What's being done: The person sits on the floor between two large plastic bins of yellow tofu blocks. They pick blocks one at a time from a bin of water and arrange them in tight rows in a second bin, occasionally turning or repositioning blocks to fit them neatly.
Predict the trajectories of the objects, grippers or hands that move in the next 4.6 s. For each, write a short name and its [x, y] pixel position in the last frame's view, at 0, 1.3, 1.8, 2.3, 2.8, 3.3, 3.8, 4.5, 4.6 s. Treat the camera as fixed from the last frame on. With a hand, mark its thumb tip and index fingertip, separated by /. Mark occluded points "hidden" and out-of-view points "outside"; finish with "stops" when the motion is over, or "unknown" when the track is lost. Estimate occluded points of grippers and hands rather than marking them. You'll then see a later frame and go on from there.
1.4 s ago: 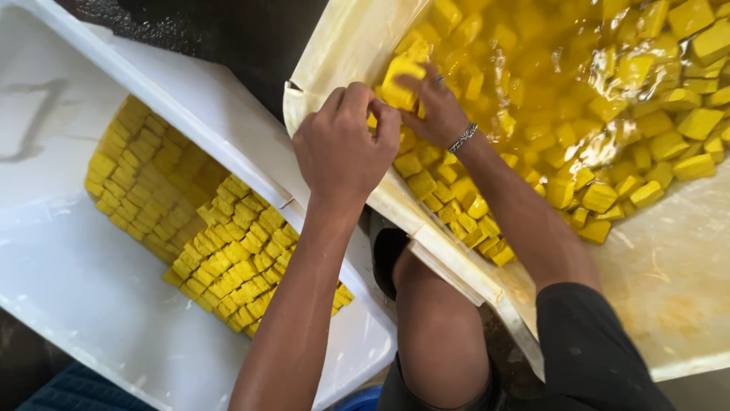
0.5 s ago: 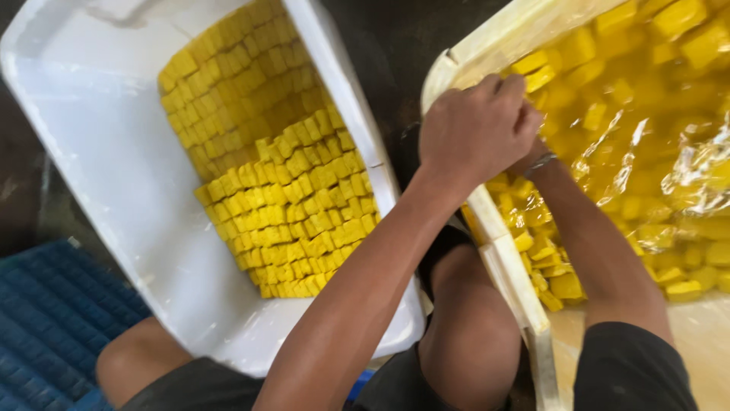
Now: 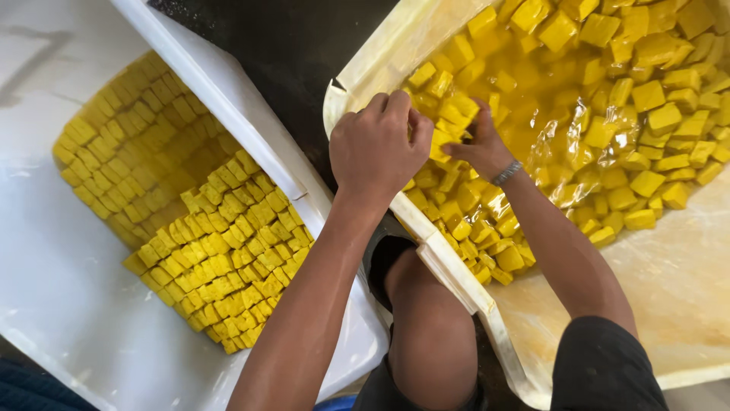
first bunch of yellow tofu blocks: [452, 123] [209, 191] [213, 199] hidden hidden hidden hidden hidden hidden
left hand: [412, 116]/[401, 120] [150, 182]/[179, 180] [194, 211]/[200, 195] [208, 197]/[193, 189] [391, 131]/[381, 106] [368, 122]/[371, 126] [376, 121]/[378, 128] [366, 130]/[373, 132] [363, 131]/[371, 132]
right hand: [445, 147]/[464, 95] [229, 180]/[213, 173] [220, 205]/[212, 184] unknown

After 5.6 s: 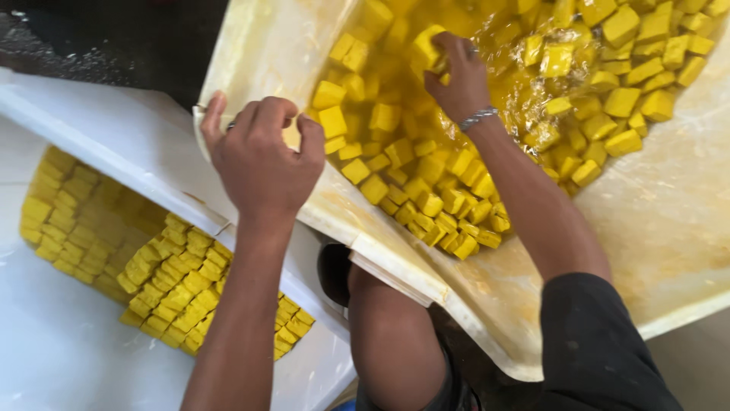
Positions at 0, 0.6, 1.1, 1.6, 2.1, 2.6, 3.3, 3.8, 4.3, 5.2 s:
second bunch of yellow tofu blocks: [430, 50] [434, 55] [378, 93] [378, 86] [378, 75] [377, 58] outside outside [134, 337] hidden
single yellow tofu block: hidden hidden hidden hidden hidden hidden hidden hidden [171, 352] [49, 369]
left hand: [299, 113]/[297, 117] [310, 113]/[303, 115] [319, 107]/[310, 113] [342, 83]/[334, 79] [342, 92]/[326, 88] [310, 88]/[307, 87] outside/[92, 374] outside [163, 357]/[164, 327] [51, 378]/[26, 351]
right hand: [433, 77]/[439, 47] [422, 79]/[446, 41] [359, 125]/[383, 83] [388, 88]/[382, 83] [383, 83]/[375, 72] [377, 97]/[425, 5] outside outside [181, 329]/[130, 293] [142, 283]/[130, 275]

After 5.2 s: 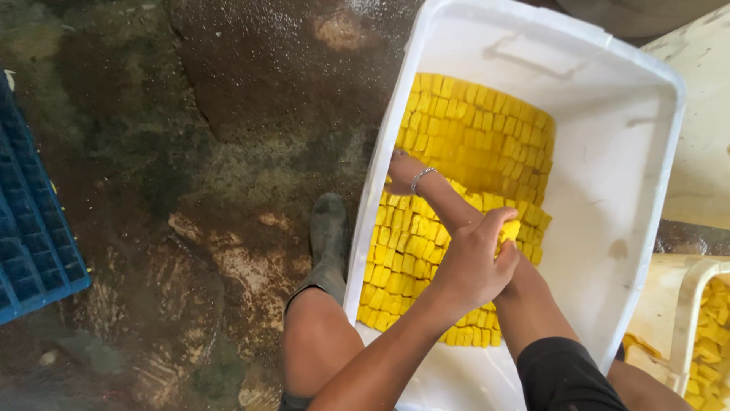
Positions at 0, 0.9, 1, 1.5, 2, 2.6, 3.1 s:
single yellow tofu block: [508, 232] [480, 239] [480, 233] hidden hidden hidden hidden
left hand: [513, 242]/[512, 210] [497, 223]/[463, 194] [495, 224]/[470, 197] [487, 237]/[474, 220] [457, 241]/[449, 225] [672, 339]/[667, 333] [670, 336]/[661, 332]
right hand: [380, 183]/[372, 165] [477, 226]/[467, 212] [483, 226]/[480, 214] [533, 197]/[532, 195] [519, 201]/[518, 197] outside [576, 384]/[588, 376]

